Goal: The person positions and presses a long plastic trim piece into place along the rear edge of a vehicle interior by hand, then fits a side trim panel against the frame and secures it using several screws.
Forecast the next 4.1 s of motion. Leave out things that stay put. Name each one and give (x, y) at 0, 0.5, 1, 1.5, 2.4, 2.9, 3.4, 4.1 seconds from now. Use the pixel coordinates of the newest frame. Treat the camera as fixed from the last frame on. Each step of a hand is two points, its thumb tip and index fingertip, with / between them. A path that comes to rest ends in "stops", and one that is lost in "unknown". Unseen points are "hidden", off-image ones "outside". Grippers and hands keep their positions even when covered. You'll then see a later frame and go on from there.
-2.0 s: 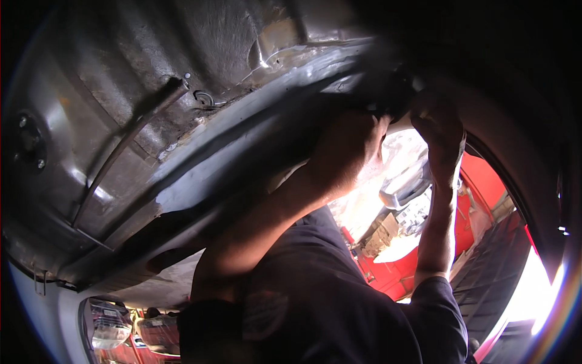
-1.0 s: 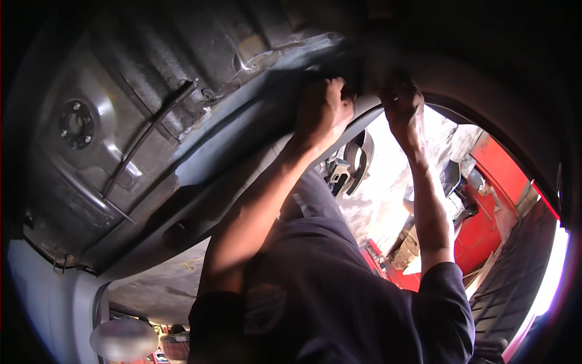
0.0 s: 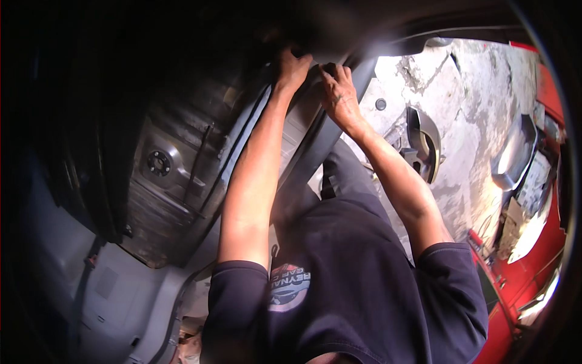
long gray ribbed plastic trim piece: (287, 150) (276, 165) (265, 182) (268, 181) (275, 185) (244, 203) (243, 207) (233, 223)
left hand: (312, 54)/(302, 48) (302, 58)/(287, 48) (299, 59)/(285, 48) (295, 59)/(279, 47) (300, 114)/(289, 93) (306, 134)/(292, 113) (303, 142)/(292, 120) (241, 224)/(226, 223)
right hand: (327, 89)/(321, 65) (325, 95)/(324, 71) (321, 96)/(325, 79) (319, 95)/(324, 77) (314, 114)/(308, 92) (285, 98)/(295, 96) (285, 101)/(289, 95) (225, 216)/(209, 222)

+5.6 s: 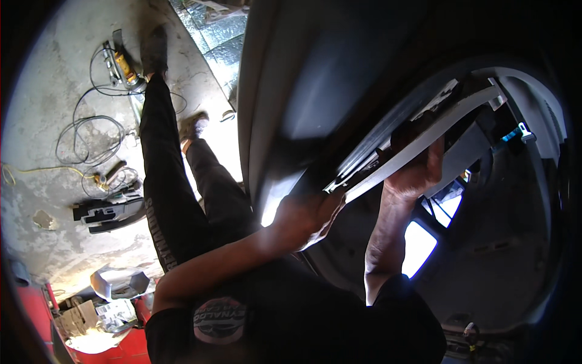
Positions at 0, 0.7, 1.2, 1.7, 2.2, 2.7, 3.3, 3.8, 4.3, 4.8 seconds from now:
long gray ribbed plastic trim piece: (400, 159) (392, 164) (390, 164) (385, 158) (360, 175) (353, 232) (346, 226) (362, 236) (342, 224) (335, 223)
left hand: (339, 204)/(347, 185) (341, 203)/(338, 188) (346, 204)/(335, 197) (340, 207)/(330, 193) (340, 196)/(339, 190) (414, 99)/(456, 55) (396, 87)/(429, 36) (387, 92)/(414, 32) (405, 90)/(447, 49) (402, 84)/(448, 49)
right hand: (428, 139)/(423, 117) (390, 140)/(432, 136) (385, 144)/(430, 143) (384, 146)/(424, 125) (391, 145)/(431, 123) (404, 128)/(413, 118) (404, 129)/(386, 146) (485, 85)/(461, 96) (434, 186)/(463, 177) (415, 201)/(449, 194)

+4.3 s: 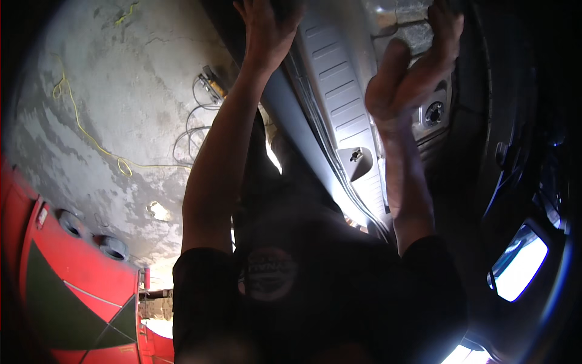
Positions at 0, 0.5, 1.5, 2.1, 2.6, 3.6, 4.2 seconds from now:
long gray ribbed plastic trim piece: (355, 146) (352, 148) (351, 147) (341, 139) (338, 140) (342, 142) (347, 148)
left hand: (309, 4)/outside (300, 3)/outside (359, 29)/outside (347, 34)/(354, 14) (339, 33)/(348, 14) (333, 137)/(363, 134) (324, 139)/(354, 136)
right hand: (365, 35)/(397, 9) (383, 71)/(416, 41) (348, 177)/(370, 165) (339, 175)/(367, 163) (336, 174)/(364, 160) (340, 172)/(368, 163) (368, 177)/(388, 172)

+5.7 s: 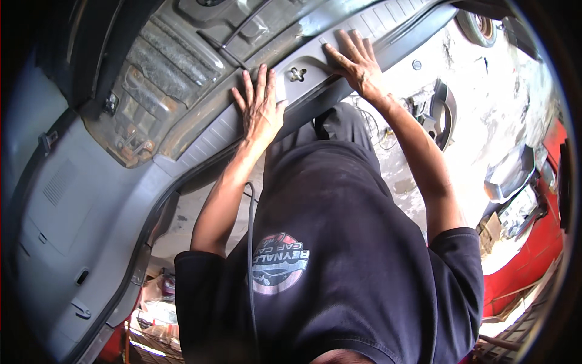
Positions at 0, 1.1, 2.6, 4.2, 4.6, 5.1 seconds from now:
left hand: (284, 103)/(271, 71) (280, 86)/(261, 46) (277, 87)/(269, 61) (395, 9)/outside (401, 8)/outside outside
right hand: (336, 65)/(323, 44) (317, 137)/(320, 118) (308, 92)/(320, 74) (360, 42)/(378, 31) unknown

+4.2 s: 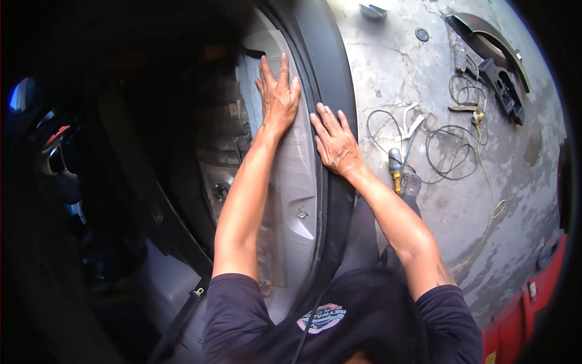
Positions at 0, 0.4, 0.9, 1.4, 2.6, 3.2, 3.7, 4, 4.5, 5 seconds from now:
long gray ribbed plastic trim piece: (299, 205) (299, 205) (299, 205) (297, 207) (261, 132) (260, 125) (281, 127) (300, 159) stops
left hand: (298, 80)/(283, 56) (297, 72)/(272, 48) (290, 55)/(259, 45) (260, 49)/(242, 53) (258, 42)/(247, 43) (255, 43)/(244, 42) (263, 53)/(238, 39) (264, 58)/(249, 62) (293, 74)/(272, 64) outside

